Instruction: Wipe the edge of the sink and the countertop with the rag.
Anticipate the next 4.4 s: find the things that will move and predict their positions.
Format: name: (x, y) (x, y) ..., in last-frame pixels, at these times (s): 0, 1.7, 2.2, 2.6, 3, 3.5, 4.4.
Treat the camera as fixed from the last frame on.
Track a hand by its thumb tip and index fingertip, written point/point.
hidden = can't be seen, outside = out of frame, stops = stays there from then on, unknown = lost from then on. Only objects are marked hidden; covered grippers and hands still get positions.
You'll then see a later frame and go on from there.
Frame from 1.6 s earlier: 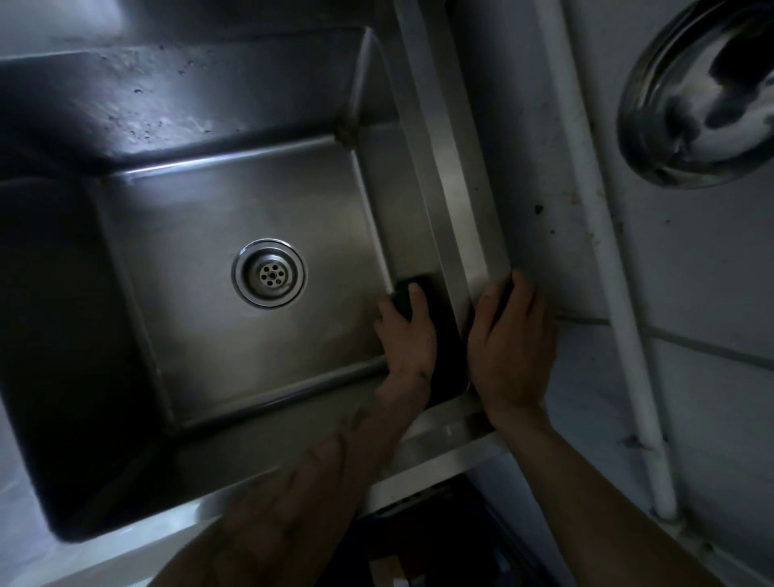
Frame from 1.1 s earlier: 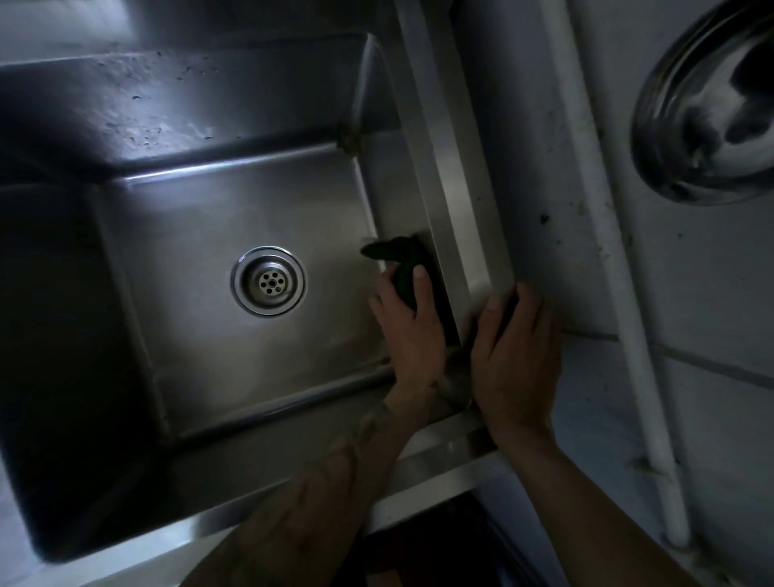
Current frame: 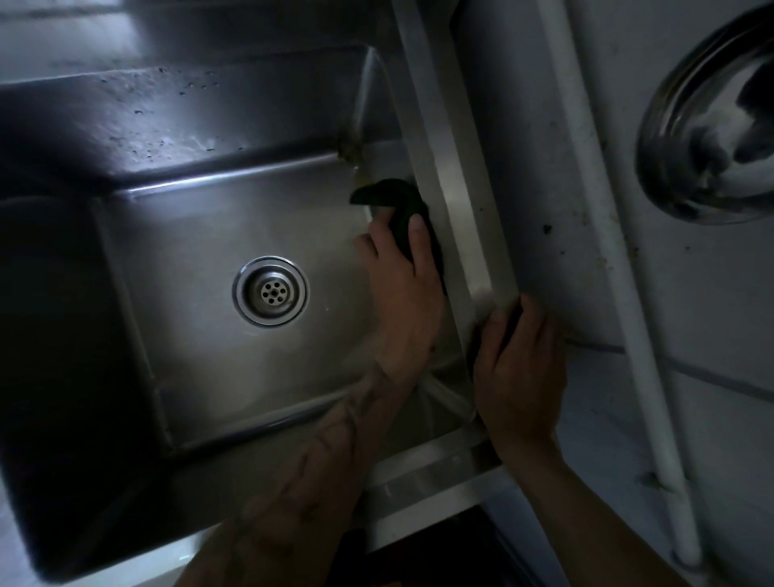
green rag: (402, 218) (359, 87) (366, 213) (399, 336) (427, 209) (474, 162) (481, 161)
left hand: (413, 232)/(394, 222) (370, 84)/(342, 85) (383, 225)/(359, 221) (413, 334)/(392, 328) (454, 209)/(425, 183) (485, 185)/(469, 157) (511, 181)/(494, 149)

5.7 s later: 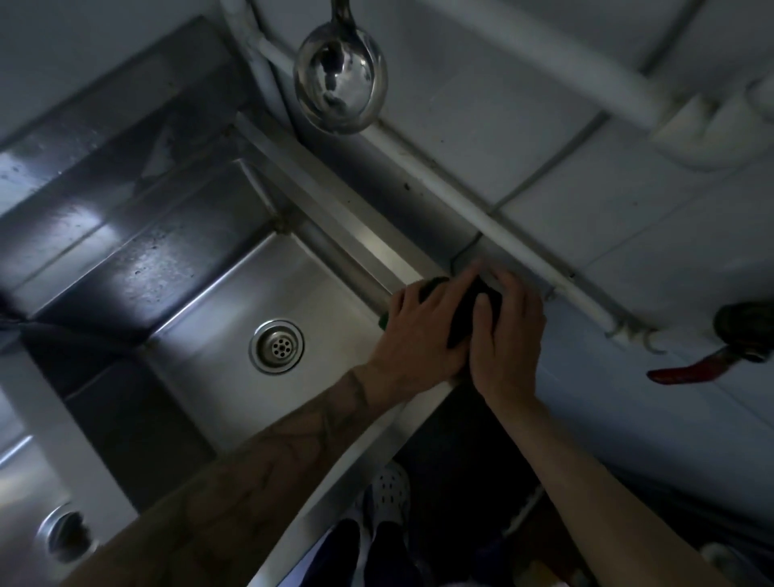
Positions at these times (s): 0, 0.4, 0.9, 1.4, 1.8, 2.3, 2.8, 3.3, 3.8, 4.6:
green rag: (460, 307) (423, 351) (391, 386) (363, 411) (354, 419) (325, 461) (226, 564) outside (72, 506) (11, 402)
left hand: (477, 330)/(470, 269) (326, 438)/(319, 399) (305, 453)/(301, 421) (305, 452)/(303, 424) (301, 453)/(301, 422) (264, 473)/(260, 440) outside/(116, 578) outside outside outside
right hand: (486, 293)/(492, 271) (395, 351)/(423, 335) (365, 393)/(388, 365) (346, 416)/(368, 389) (335, 426)/(357, 399) (300, 477)/(318, 444) outside/(213, 553) outside (58, 536)/(82, 496) outside/(17, 384)

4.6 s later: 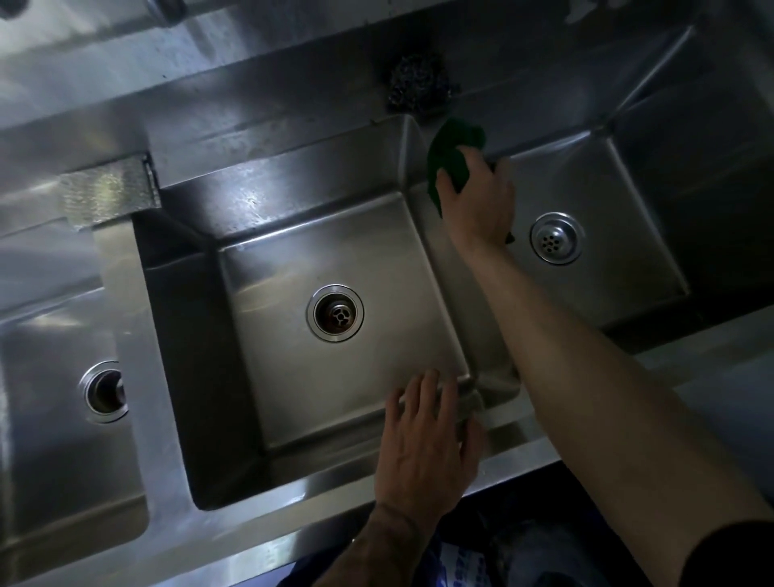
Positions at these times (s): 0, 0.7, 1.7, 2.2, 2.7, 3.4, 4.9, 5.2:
green rag: (453, 161) (460, 186) (473, 437) (440, 442) (402, 448) (349, 476) (120, 325) (117, 264)
left hand: (466, 418)/(449, 390) (463, 416)/(446, 388) (363, 459)/(352, 429) (361, 458)/(353, 427) (348, 457)/(348, 428) (163, 519)/(164, 481) (91, 542)/(94, 512) (93, 544)/(96, 511)
right hand: (445, 168)/(459, 148) (451, 209)/(461, 184) (443, 448)/(462, 412) (409, 458)/(426, 438) (378, 467)/(401, 445) (329, 479)/(356, 457) (95, 350)/(121, 317) (92, 290)/(119, 259)

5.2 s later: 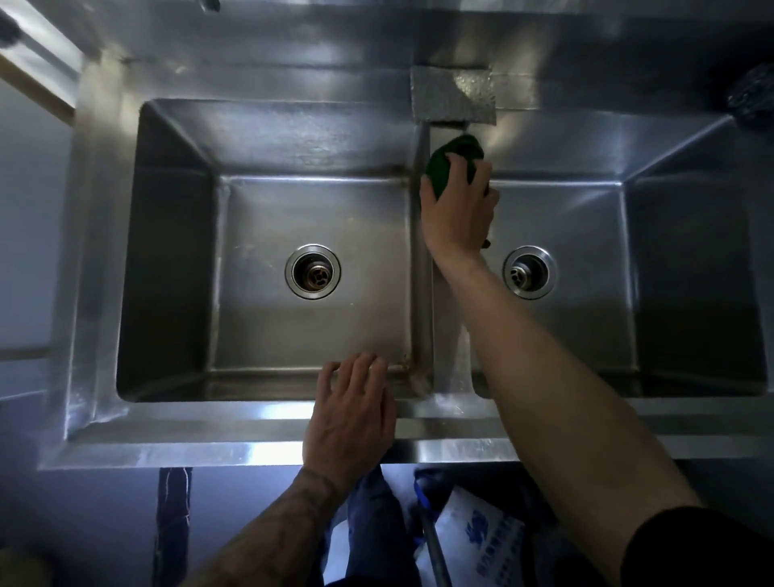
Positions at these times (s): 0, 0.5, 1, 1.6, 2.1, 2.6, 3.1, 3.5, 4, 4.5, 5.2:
green rag: (455, 165) (451, 199) (461, 394) (304, 414) (276, 415) (153, 412) (100, 395) (85, 359) (94, 269) (104, 105) (79, 350)
left hand: (379, 391)/(376, 367) (377, 390)/(376, 369) (328, 403)/(327, 378) (216, 406)/(215, 381) (165, 405)/(164, 385) (205, 415)/(179, 410) (139, 426)/(120, 405) (102, 392)/(81, 359) (118, 303)/(88, 267) (131, 137)/(103, 99) (111, 397)/(83, 354)
right hand: (427, 180)/(449, 161) (429, 213)/(448, 196) (421, 404)/(440, 394) (266, 425)/(289, 403) (237, 415)/(266, 396) (220, 387)/(240, 362) (190, 388)/(213, 369) (192, 390)/(208, 367) (197, 389)/(213, 370) (199, 392)/(214, 368) (191, 402)/(204, 376)

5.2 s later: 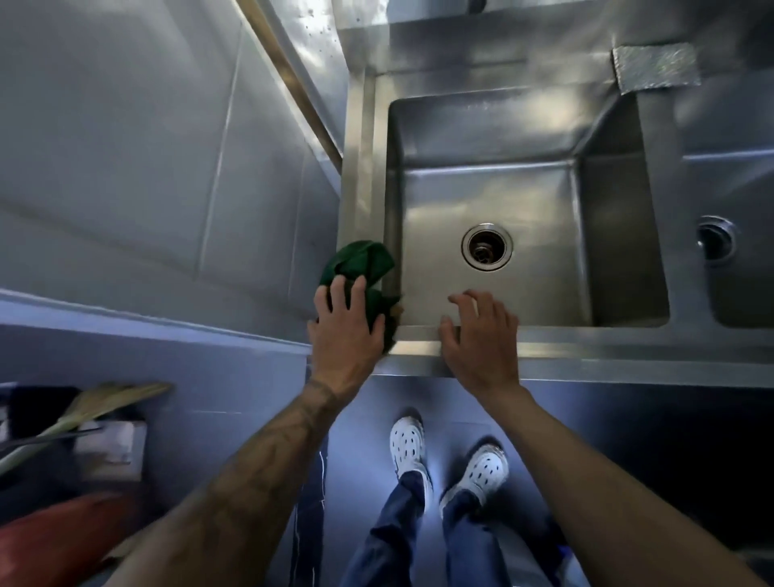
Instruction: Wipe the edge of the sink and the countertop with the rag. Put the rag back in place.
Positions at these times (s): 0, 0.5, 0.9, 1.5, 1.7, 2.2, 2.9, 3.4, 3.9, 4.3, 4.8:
green rag: (360, 281) (466, 356) outside outside outside outside outside hidden hidden hidden hidden
left hand: (381, 320)/(359, 286) (507, 395)/(490, 365) outside unknown
right hand: (451, 322)/(456, 304) (625, 425)/(629, 386) outside outside unknown

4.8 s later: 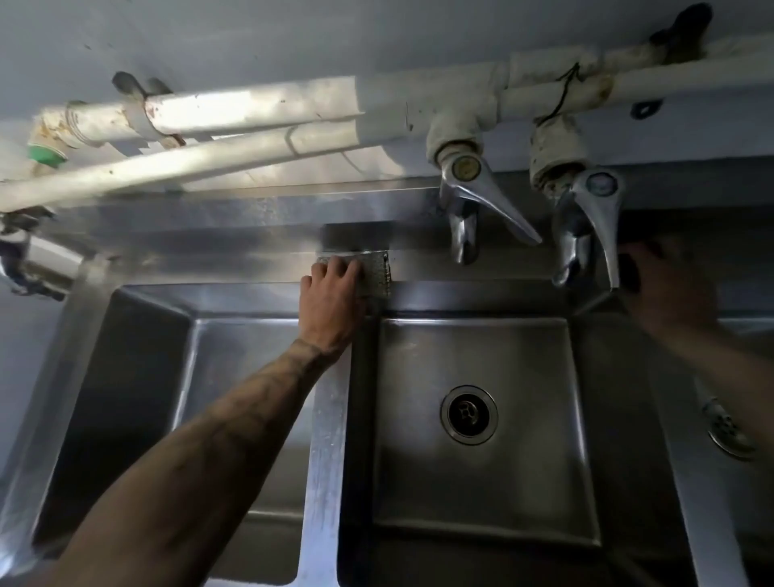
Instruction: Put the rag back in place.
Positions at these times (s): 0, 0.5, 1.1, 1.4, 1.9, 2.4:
silver scouring pad: (357, 274) (401, 303) outside outside hidden hidden
dark steel wool ball: (635, 266) (618, 326) outside hidden hidden hidden
left hand: (362, 306)/(353, 275) (395, 310)/(385, 310) outside outside unknown
right hand: (618, 296)/(622, 261) (601, 348)/(614, 305) outside unknown

